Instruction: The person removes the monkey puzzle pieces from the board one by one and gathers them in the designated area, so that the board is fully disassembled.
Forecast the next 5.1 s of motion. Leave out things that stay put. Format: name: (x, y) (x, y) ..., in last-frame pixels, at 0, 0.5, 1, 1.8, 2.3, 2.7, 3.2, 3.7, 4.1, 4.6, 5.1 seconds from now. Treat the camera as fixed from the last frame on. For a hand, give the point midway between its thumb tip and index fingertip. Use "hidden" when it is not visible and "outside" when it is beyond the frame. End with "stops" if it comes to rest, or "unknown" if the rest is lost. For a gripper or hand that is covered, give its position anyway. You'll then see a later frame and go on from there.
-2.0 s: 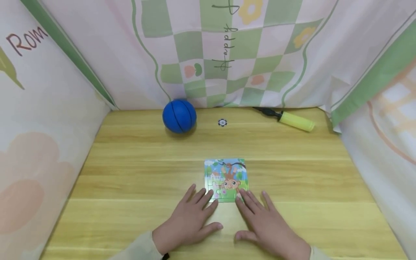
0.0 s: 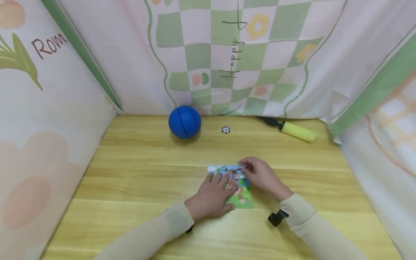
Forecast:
corner puzzle piece with branch: (240, 172) (279, 163) (299, 170) stops
blue puzzle piece with monkey tail: (228, 170) (228, 170) (228, 170) (228, 170) (228, 170) (226, 171) (226, 171) (254, 164) (277, 169) (273, 171) (270, 171)
right hand: (249, 168) (290, 155) (310, 163) (281, 160) (239, 172) (238, 172) (238, 170) (266, 159) (290, 161) (286, 165) (283, 165)

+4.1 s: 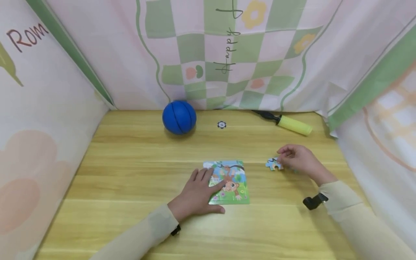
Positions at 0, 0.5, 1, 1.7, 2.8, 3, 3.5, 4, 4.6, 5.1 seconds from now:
monkey puzzle board: (227, 182) (227, 182) (227, 182) (213, 179) (216, 181) stops
corner puzzle piece with cloud: (209, 165) (209, 165) (209, 165) (209, 165) (195, 170) (196, 169) (199, 165) (243, 167) (243, 168) hidden
right hand: (287, 156) (283, 160) (279, 160) (256, 157) (210, 165) (209, 163) (215, 159) (254, 160) (253, 159) (243, 166)

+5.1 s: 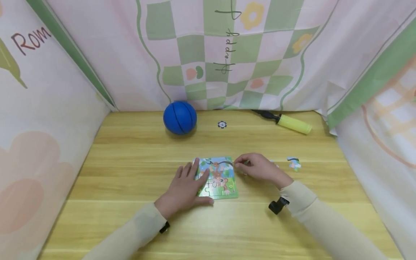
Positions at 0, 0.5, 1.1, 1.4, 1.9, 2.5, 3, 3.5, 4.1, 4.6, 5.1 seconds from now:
puzzle piece with monkey eye and bush: (228, 177) (228, 177) (227, 176) (225, 175) (255, 168) (303, 185) stops
left hand: (220, 185) (230, 175) stops
right hand: (243, 165) (238, 173) (236, 174) (236, 174) (270, 165) (313, 180) (313, 176) (287, 162) (228, 171) (222, 172) (219, 169)

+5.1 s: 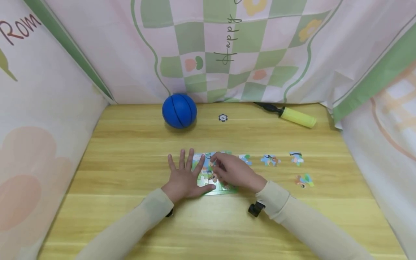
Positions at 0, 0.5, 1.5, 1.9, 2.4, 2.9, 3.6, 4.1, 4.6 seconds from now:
puzzle piece with monkey face: (213, 174) (249, 176) (277, 186) stops
puzzle piece with house: (203, 174) (203, 174) (203, 174) (203, 174) (203, 174) (201, 173) (225, 172) (251, 184) (252, 183)
left hand: (218, 170) (218, 171) (218, 171) (216, 170) (207, 170) (208, 171) (208, 171) (208, 171) (215, 172)
right hand: (220, 165) (254, 167) (285, 178) (273, 171) (223, 170) (213, 172) (239, 170) (263, 180) (260, 174)

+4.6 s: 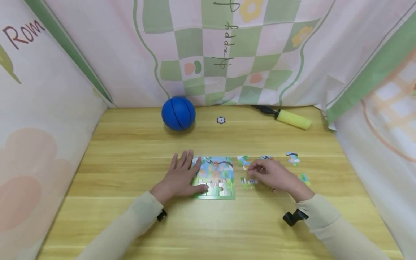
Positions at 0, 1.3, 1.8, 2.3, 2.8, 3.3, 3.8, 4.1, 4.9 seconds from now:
green corner puzzle piece with monkey arm: (227, 192) (227, 192) (226, 189) (279, 189) (313, 208) (312, 205) (309, 203) stops
left hand: (213, 172) (225, 174) unknown
right hand: (257, 173) (233, 184) (233, 181) (286, 181) (319, 198) (317, 196) (298, 181) (259, 174) (224, 185)

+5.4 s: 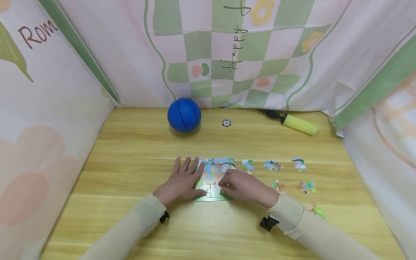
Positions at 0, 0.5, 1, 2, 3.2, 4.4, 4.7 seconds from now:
green puzzle piece with pink flower: (216, 193) (216, 192) (230, 192) (283, 214) (285, 217) hidden hidden
right hand: (228, 189) (229, 188) (245, 187) (295, 208) (252, 188) (213, 186) (212, 186)

